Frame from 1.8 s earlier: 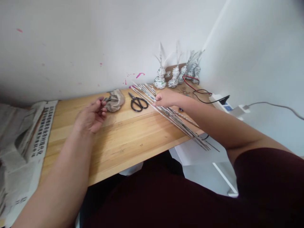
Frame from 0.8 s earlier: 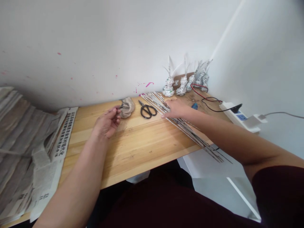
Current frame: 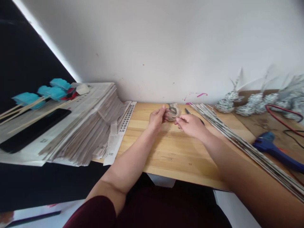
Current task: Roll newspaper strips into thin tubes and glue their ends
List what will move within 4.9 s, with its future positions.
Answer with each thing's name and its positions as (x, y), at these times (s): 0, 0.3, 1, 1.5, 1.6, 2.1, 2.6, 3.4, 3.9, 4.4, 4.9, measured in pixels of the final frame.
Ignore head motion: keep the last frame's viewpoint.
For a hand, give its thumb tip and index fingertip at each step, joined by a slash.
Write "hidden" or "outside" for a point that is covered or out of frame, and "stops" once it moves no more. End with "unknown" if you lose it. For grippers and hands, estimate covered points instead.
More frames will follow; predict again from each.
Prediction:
long newspaper strip with printed edge: hidden hidden (112, 125) (124, 121) (135, 121) (161, 140) (158, 150) (158, 139) (158, 141) (160, 140) (161, 143)
crumpled beige cloth: (172, 112) (172, 112) (172, 112) (172, 112) (172, 112) (172, 112) (172, 112) (172, 112) (172, 112) (173, 111) (180, 108)
left hand: (167, 105)/(169, 111) (158, 100)/(164, 109) (122, 124)/(116, 122) (128, 120)/(124, 114) (137, 125)/(134, 118) (154, 164)/(152, 146) (163, 142)/(159, 133) (155, 111)/(152, 110) (153, 109)/(155, 111) (155, 114)/(153, 113) (158, 117)/(155, 116)
right hand: (178, 119)/(177, 124) (167, 121)/(169, 126) (167, 123)/(170, 128) (164, 124)/(167, 131) (160, 128)/(161, 135) (164, 122)/(160, 128) (166, 121)/(161, 132) (161, 132)/(156, 134) (160, 133)/(162, 135) (168, 122)/(167, 116) (168, 121)/(169, 123)

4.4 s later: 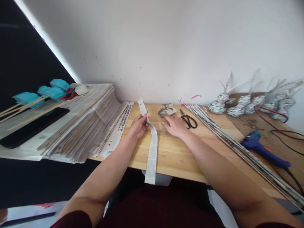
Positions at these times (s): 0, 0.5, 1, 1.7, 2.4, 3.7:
long newspaper strip with printed edge: (154, 138) (155, 142) (156, 141) (167, 144) (165, 124) (153, 108)
long newspaper strip: hidden hidden hidden (161, 144) (151, 131) (109, 116)
crumpled beige cloth: (168, 111) (173, 108) stops
left hand: (149, 114)/(148, 113) (152, 117)/(150, 116) (151, 116)/(150, 114) (156, 122)/(154, 120) (142, 111)/(138, 106) (120, 99)/(117, 100)
right hand: (162, 121)/(162, 116) (162, 121)/(164, 122) (152, 132)/(154, 135) (157, 121)/(158, 128) (165, 118)/(165, 120) (171, 112)/(173, 114)

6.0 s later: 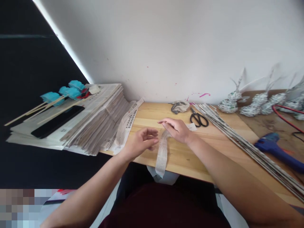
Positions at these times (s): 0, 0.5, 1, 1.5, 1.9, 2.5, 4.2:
long newspaper strip with printed edge: (163, 142) (178, 147) (175, 147) (173, 144) (173, 144) stops
left hand: (159, 140)/(158, 132) (172, 167)/(173, 158) (181, 135)/(181, 133) (177, 120)/(177, 120) (175, 118)/(177, 120) stops
right hand: (163, 124)/(158, 123) (169, 120)/(175, 127) (174, 112)/(172, 115) (172, 112)/(173, 116) (182, 111)/(186, 104) (179, 107)/(182, 110) (174, 113)/(173, 118)

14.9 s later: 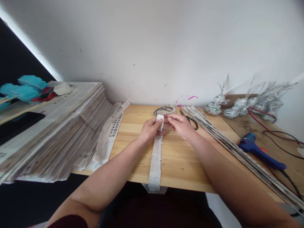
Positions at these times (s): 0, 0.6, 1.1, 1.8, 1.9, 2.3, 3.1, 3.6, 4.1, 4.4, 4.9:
long newspaper strip with printed edge: (157, 153) (158, 154) (158, 154) (158, 154) (158, 155) (159, 154) (160, 154) (160, 154) stops
left hand: (164, 118)/(165, 123) (170, 123)/(169, 126) (172, 125)/(169, 129) (171, 125)/(169, 129) (172, 127)/(169, 129) (172, 127)/(170, 129) (172, 126)/(170, 129) (174, 128)/(172, 130) (175, 129)/(173, 132) stops
right hand: (167, 118)/(163, 118) (165, 119)/(165, 121) (162, 120)/(167, 123) (164, 120)/(165, 121) (163, 120)/(165, 121) (163, 120)/(166, 122) (164, 118)/(165, 123) (163, 121)/(166, 124) (163, 120)/(169, 124) (163, 120)/(167, 125) (166, 121)/(165, 124)

